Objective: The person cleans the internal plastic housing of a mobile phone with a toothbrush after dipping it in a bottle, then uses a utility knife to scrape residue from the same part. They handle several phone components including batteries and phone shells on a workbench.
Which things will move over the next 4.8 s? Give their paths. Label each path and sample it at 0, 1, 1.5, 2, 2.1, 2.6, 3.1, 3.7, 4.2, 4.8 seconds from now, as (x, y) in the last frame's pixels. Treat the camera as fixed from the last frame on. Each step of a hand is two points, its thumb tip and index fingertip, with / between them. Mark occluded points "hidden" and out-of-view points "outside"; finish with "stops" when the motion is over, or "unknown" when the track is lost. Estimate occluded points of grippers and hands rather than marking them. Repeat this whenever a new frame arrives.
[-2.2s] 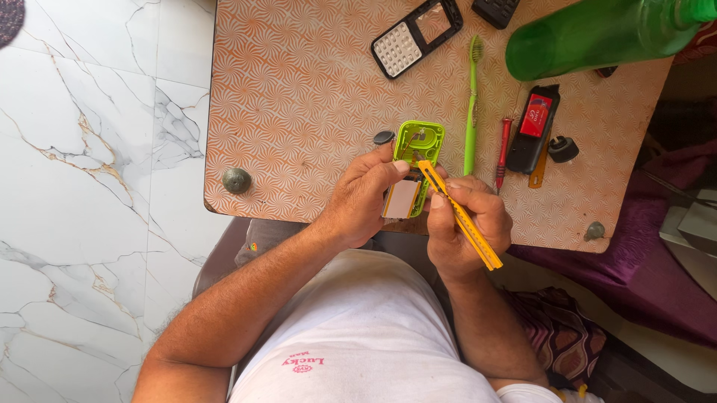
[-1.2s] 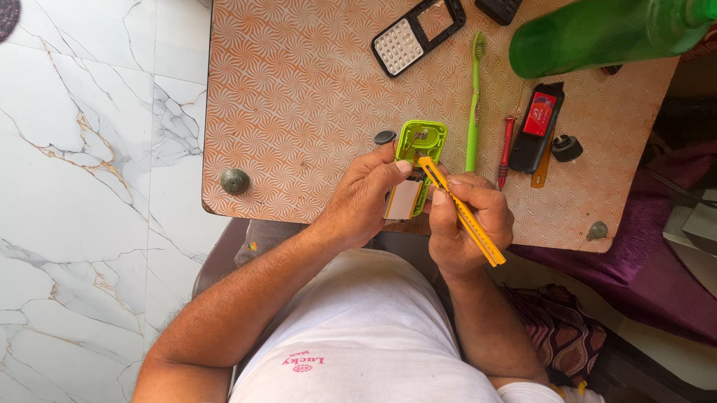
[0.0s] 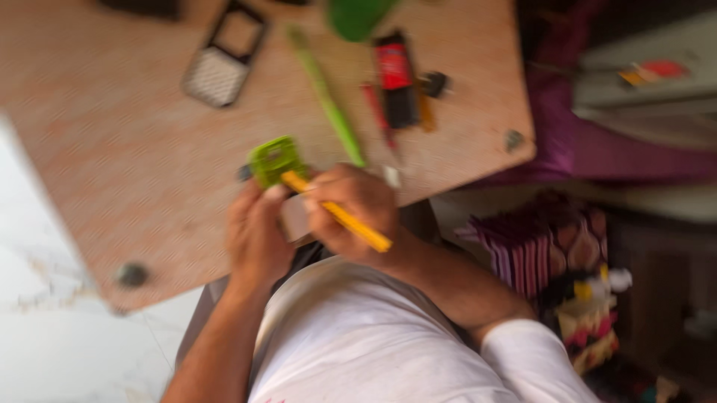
lime green phone housing with attached board and screen: (283, 181) (304, 185) (304, 182) (302, 180) (301, 181) (301, 175) (301, 173) (302, 174) (304, 182) (299, 181)
yellow utility knife: (337, 212) (360, 216) (348, 218) (342, 218) (341, 219) (331, 226) (334, 224) (336, 224) (360, 224) (387, 174)
left hand: (281, 187)/(297, 171) (295, 186)/(317, 166) (297, 184)/(320, 168) (295, 182)/(318, 165) (295, 182)/(318, 164) (296, 184)/(316, 162) (299, 183)/(318, 161) (299, 184)/(314, 155) (297, 184)/(317, 161) (283, 186)/(307, 155)
right hand: (312, 201)/(318, 194) (336, 198)/(346, 193) (325, 198)/(336, 192) (320, 197)/(331, 191) (319, 197)/(330, 191) (311, 202)/(320, 199) (313, 199)/(323, 194) (314, 198)/(324, 194) (340, 201)/(354, 194) (377, 166)/(369, 155)

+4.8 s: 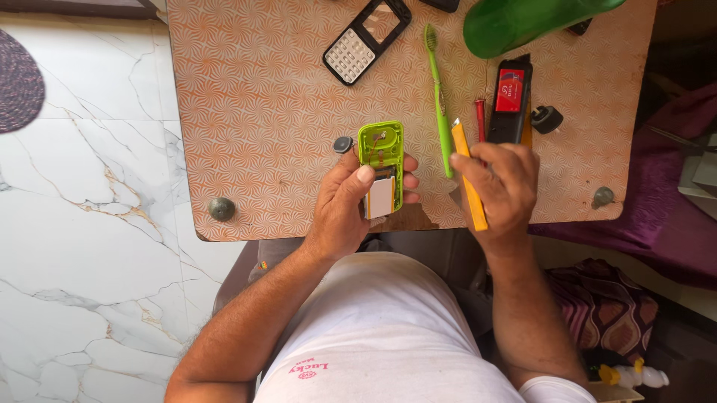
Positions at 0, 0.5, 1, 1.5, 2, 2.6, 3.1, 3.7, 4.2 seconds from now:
lime green phone housing with attached board and screen: (381, 168) (360, 167) (352, 162) (358, 162) (357, 163) (352, 161) stops
yellow utility knife: (469, 176) (462, 155) stops
left hand: (366, 171)/(392, 144) (342, 173)/(372, 139) (326, 172)/(364, 133) (337, 189)/(366, 131) (351, 203)/(370, 136) (333, 185)/(363, 133) (334, 188)/(343, 113) (334, 182)/(345, 112) (332, 182)/(343, 112)
right hand: (459, 166)/(455, 154) (468, 147)/(471, 135) (354, 219)/(380, 197) (348, 216)/(368, 188) (348, 213)/(376, 176) (350, 215)/(378, 170) (350, 212)/(373, 174) (351, 212)/(379, 164) (353, 213)/(377, 180)

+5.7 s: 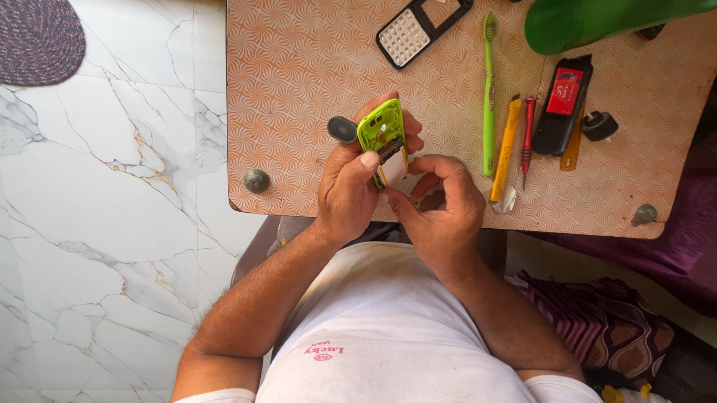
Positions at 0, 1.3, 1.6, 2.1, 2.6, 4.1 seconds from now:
left hand: (371, 159)/(392, 102) (372, 160)/(392, 101) (372, 160)/(390, 100) (372, 159)/(391, 100) (385, 172)/(395, 99) (386, 172)/(396, 104)

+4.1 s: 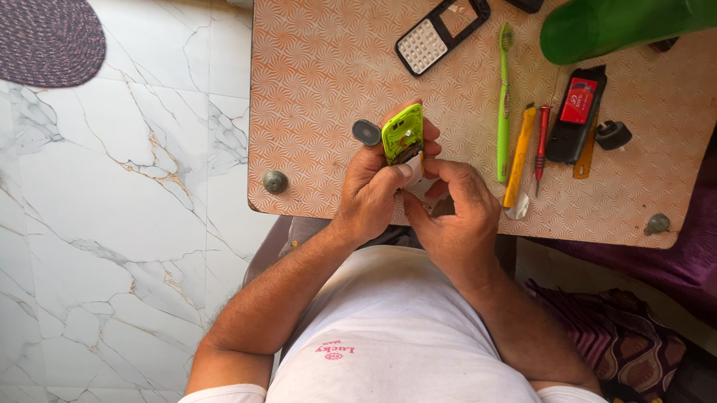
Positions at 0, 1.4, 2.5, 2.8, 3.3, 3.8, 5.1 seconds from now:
lime green phone housing with attached board and screen: (404, 143) (410, 149) (411, 157) (412, 159) (410, 158) (406, 156) (409, 150)
left hand: (402, 175)/(415, 109) (405, 163)/(422, 123) (382, 145)/(435, 139) (382, 146)/(431, 140) (385, 139)/(433, 143) (380, 130)/(430, 129) (385, 129)/(420, 105)
right hand: (407, 193)/(426, 166) (423, 201)/(441, 160) (432, 155)/(453, 134) (427, 146)/(449, 125) (437, 164)/(463, 140) (414, 192)/(423, 163) (398, 203)/(429, 172)

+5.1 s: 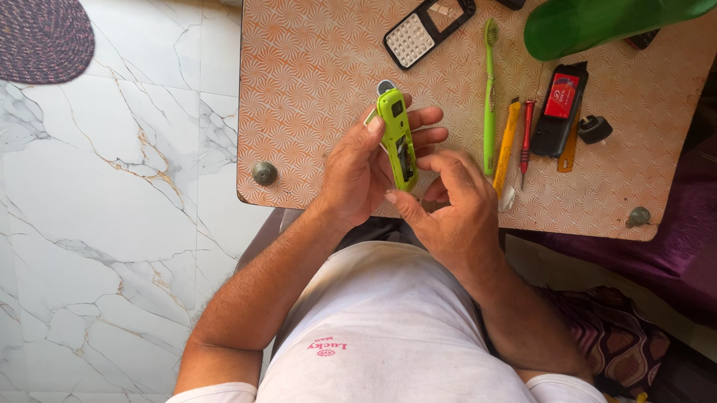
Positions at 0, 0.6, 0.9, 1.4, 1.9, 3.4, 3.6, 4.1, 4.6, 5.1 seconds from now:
lime green phone housing with attached board and screen: (398, 141) (395, 149) (402, 151) (409, 145) (412, 144) (420, 176) (420, 178) (419, 181) (417, 176) (415, 169)
left hand: (374, 119)/(409, 97) (349, 106)/(416, 99) (359, 111)/(419, 101) (390, 128)/(424, 108) (382, 122)/(426, 115) (389, 156)/(443, 138) (389, 158)/(443, 140) (386, 164)/(438, 147) (391, 168)/(436, 151) (389, 160)/(433, 137)
right hand: (388, 194)/(418, 162) (392, 194)/(428, 158) (407, 190)/(439, 154) (420, 184)/(449, 153) (431, 177)/(455, 154) (446, 241)/(479, 175) (438, 245)/(472, 182) (408, 267)/(433, 168) (402, 257)/(428, 163) (382, 227)/(429, 154)

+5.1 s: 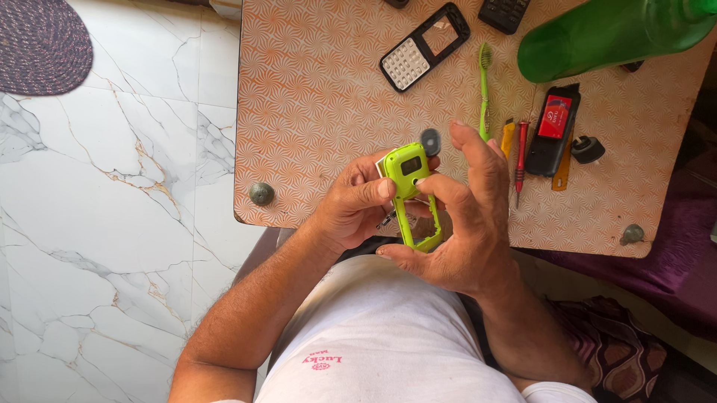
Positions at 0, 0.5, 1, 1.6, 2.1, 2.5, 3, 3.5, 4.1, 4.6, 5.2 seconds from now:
lime green phone housing with attached board and screen: (411, 195) (410, 195) (409, 190) (412, 188) (423, 168) (442, 165) (435, 164) (414, 173) (408, 179) (411, 183) (415, 184)
yellow utility knife: (506, 140) (506, 140) (506, 140) (506, 140) (506, 140) (506, 140) (506, 140) (506, 140) (506, 140) (510, 165) (563, 220)
left hand: (386, 187)/(428, 162) (387, 188)/(427, 165) (380, 185)/(424, 153) (387, 196)/(420, 149) (389, 207)/(413, 138) (394, 218)/(418, 143) (401, 186)/(408, 158) (396, 169)/(418, 133) (404, 169)/(422, 144) (404, 176)/(428, 149) (408, 171)/(431, 143)
right hand: (378, 251)/(425, 181) (380, 253)/(420, 182) (396, 241)/(447, 194) (404, 231)/(443, 188) (434, 203)/(433, 170) (462, 182)/(443, 157) (454, 188)/(430, 169) (431, 203)/(418, 185) (492, 181)/(506, 166) (494, 179)/(507, 142) (532, 186)/(562, 182)

